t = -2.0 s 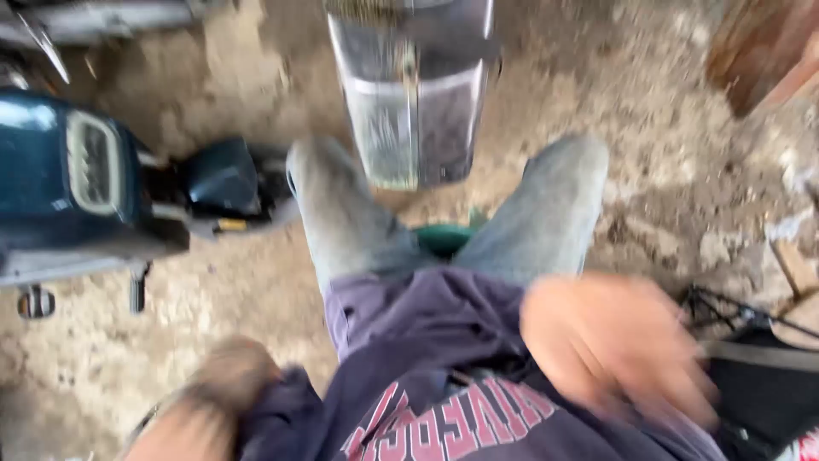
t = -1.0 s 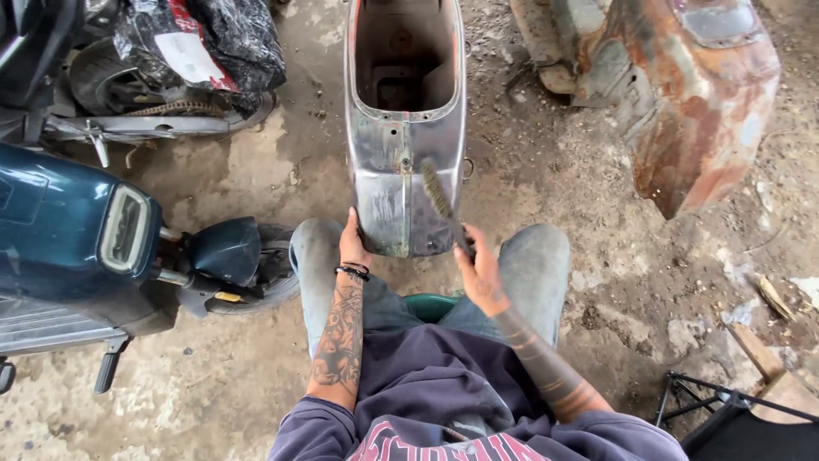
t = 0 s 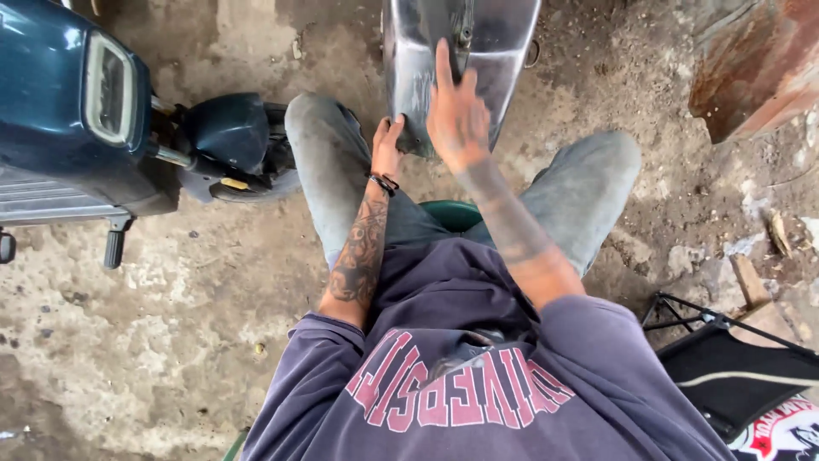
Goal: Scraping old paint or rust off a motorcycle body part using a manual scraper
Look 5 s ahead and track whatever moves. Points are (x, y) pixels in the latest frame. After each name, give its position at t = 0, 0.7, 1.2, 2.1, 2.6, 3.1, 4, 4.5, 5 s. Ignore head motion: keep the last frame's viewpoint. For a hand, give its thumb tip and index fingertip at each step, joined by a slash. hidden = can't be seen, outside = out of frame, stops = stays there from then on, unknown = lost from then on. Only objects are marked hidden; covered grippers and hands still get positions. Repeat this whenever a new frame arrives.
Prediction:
wire brush with dark handle: (448, 45) (571, 74) (601, 56) hidden hidden (660, 145) (470, 154) (464, 150) (462, 154)
green plastic chair: (450, 215) (469, 220) (479, 187) (435, 196) (467, 181) (460, 185) stops
left hand: (400, 113)/(390, 131) (464, 242)/(446, 217) (455, 195)/(440, 192) (440, 173)/(460, 180) (465, 158)/(488, 135) (461, 166)/(460, 173) (381, 89)/(407, 105) (376, 86)/(404, 100) (381, 84)/(405, 93)
right hand: (433, 88)/(443, 43) (554, 138)/(573, 101) (567, 110)/(592, 83) (525, 280)/(527, 283) (543, 260)/(549, 274) (608, 197)/(650, 180) (497, 167)/(495, 139) (494, 166)/(490, 139) (487, 167)/(480, 138)

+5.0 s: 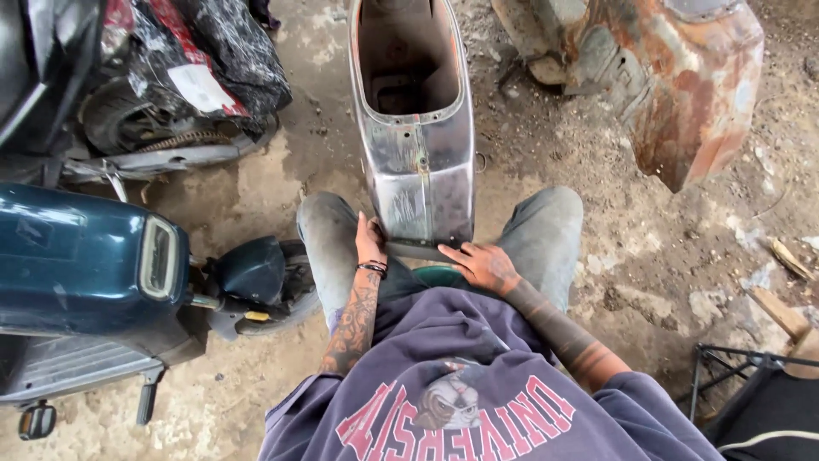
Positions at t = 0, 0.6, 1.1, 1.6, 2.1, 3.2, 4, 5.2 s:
wire brush with dark handle: (431, 252) (441, 227) (431, 237) (426, 246) (426, 246) (437, 221) stops

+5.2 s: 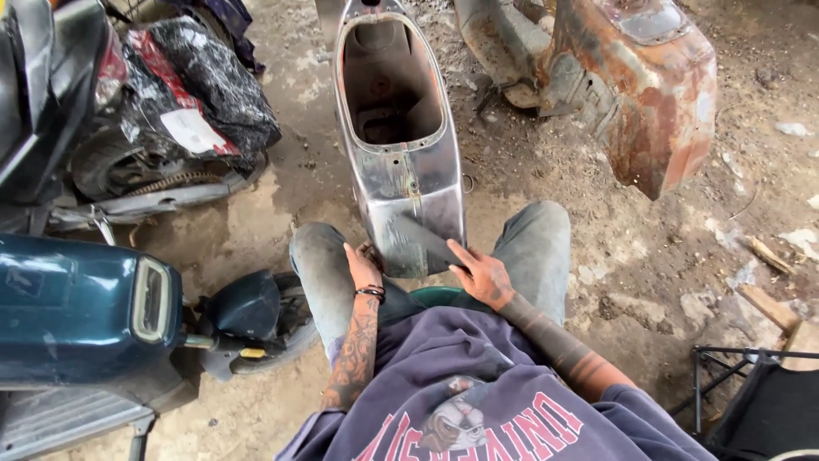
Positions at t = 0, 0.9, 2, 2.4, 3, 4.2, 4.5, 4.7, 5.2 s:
wire brush with dark handle: (433, 242) (431, 253) (430, 251) (442, 239) (426, 253) (440, 236) (447, 235) (440, 239) (406, 211)
left hand: (346, 244)/(372, 241) (340, 246)/(369, 242) (342, 241)/(351, 237) (343, 242)/(356, 238) (348, 240)/(355, 235) (356, 241)/(354, 238) (356, 240)/(356, 236) (356, 240)/(357, 235) (362, 241)/(363, 231)
right hand: (451, 272)/(442, 248) (451, 275)/(441, 253) (453, 271)/(445, 247) (453, 267)/(445, 242) (450, 272)/(442, 248) (458, 273)/(452, 247) (458, 267)/(453, 242) (454, 272)/(446, 248) (428, 237)/(423, 211)

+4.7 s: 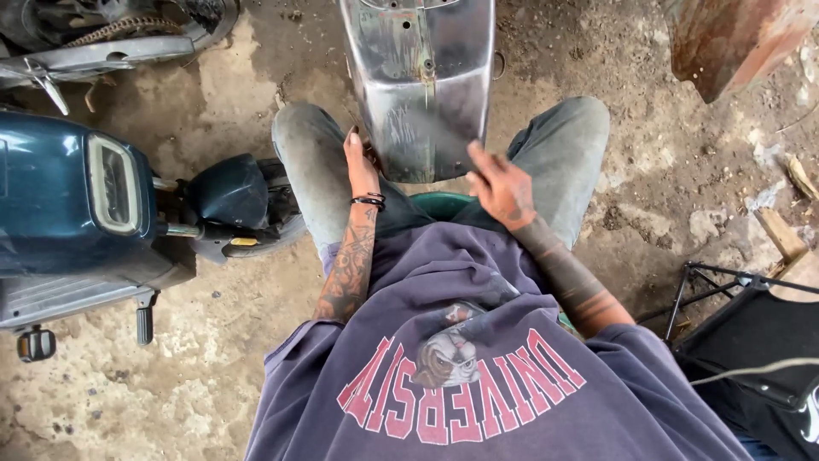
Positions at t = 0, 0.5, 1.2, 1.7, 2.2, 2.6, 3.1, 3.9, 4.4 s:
wire brush with dark handle: (454, 141) (415, 102) (406, 127) (456, 147) (447, 164) (406, 80) (443, 156) (429, 142) (440, 164)
left hand: (352, 132)/(353, 124) (358, 135)/(360, 120) (341, 135)/(365, 119) (343, 130)/(364, 121) (413, 148)/(357, 122) (372, 59)/(297, 39) (415, 140)/(354, 108) (403, 125)/(380, 119) (407, 147)/(387, 145)
right hand: (465, 183)/(460, 154) (439, 140)/(437, 105) (430, 157)/(420, 123) (466, 185)/(464, 156) (466, 191)/(458, 163) (424, 125)/(425, 87) (465, 186)/(458, 158) (452, 177)/(440, 149) (464, 190)/(446, 163)

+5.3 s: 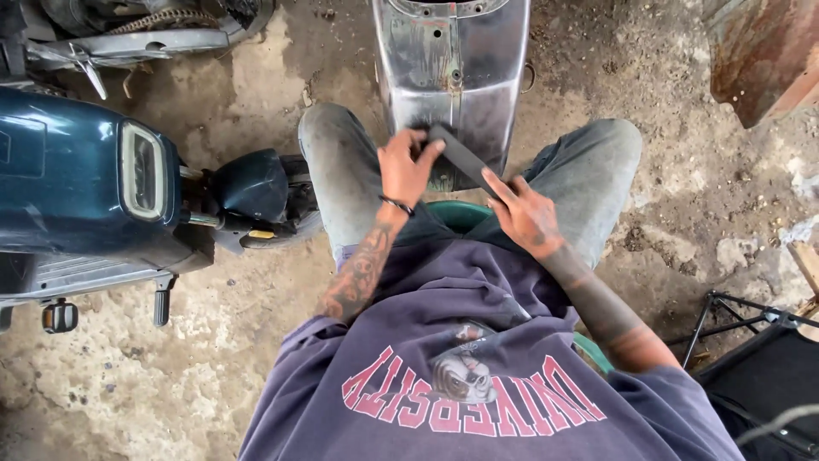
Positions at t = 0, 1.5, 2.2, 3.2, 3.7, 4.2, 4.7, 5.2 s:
wire brush with dark handle: (468, 161) (455, 165) (462, 161) (447, 127) (466, 177) (444, 115) (453, 137) (463, 177)
left hand: (439, 142)/(421, 137) (397, 151)/(381, 138) (404, 154)/(376, 134) (432, 117)/(356, 75) (452, 171)/(383, 130) (421, 92)/(340, 64) (432, 117)/(358, 85) (441, 164)/(382, 136)
right hand: (488, 198)/(481, 169) (486, 190)/(492, 203) (487, 190)/(496, 206) (469, 158)/(465, 129) (492, 202)/(477, 177) (465, 148)/(456, 108) (477, 164)/(472, 127) (486, 202)/(475, 170)

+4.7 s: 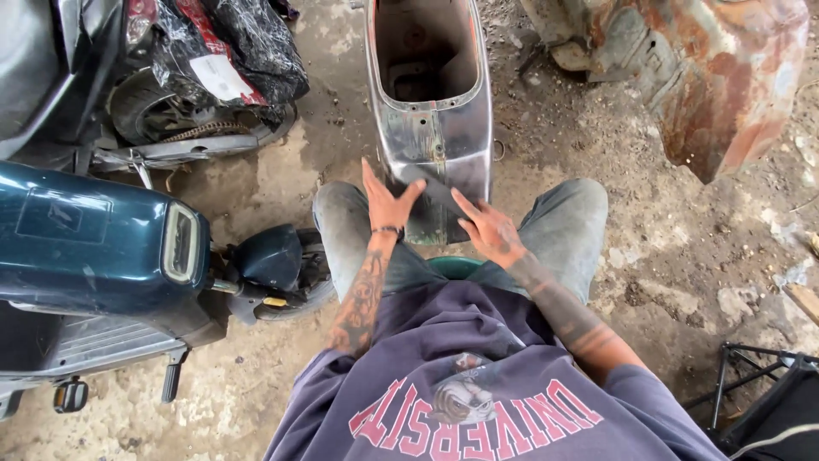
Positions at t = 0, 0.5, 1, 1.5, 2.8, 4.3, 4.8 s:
wire brush with dark handle: (442, 195) (454, 229) (438, 194) (447, 231) (433, 237) (452, 210) (513, 181)
left hand: (423, 179)/(363, 160) (433, 218)/(384, 201) (418, 174)/(375, 160) (374, 199)/(389, 199) (391, 202)/(396, 200) (399, 210)/(395, 206) (417, 212)/(384, 200)
right hand: (464, 217)/(456, 186) (476, 250)/(463, 222) (454, 220)/(449, 189) (468, 251)/(456, 222) (463, 252)/(453, 227) (470, 244)/(466, 218) (501, 218)/(515, 189)

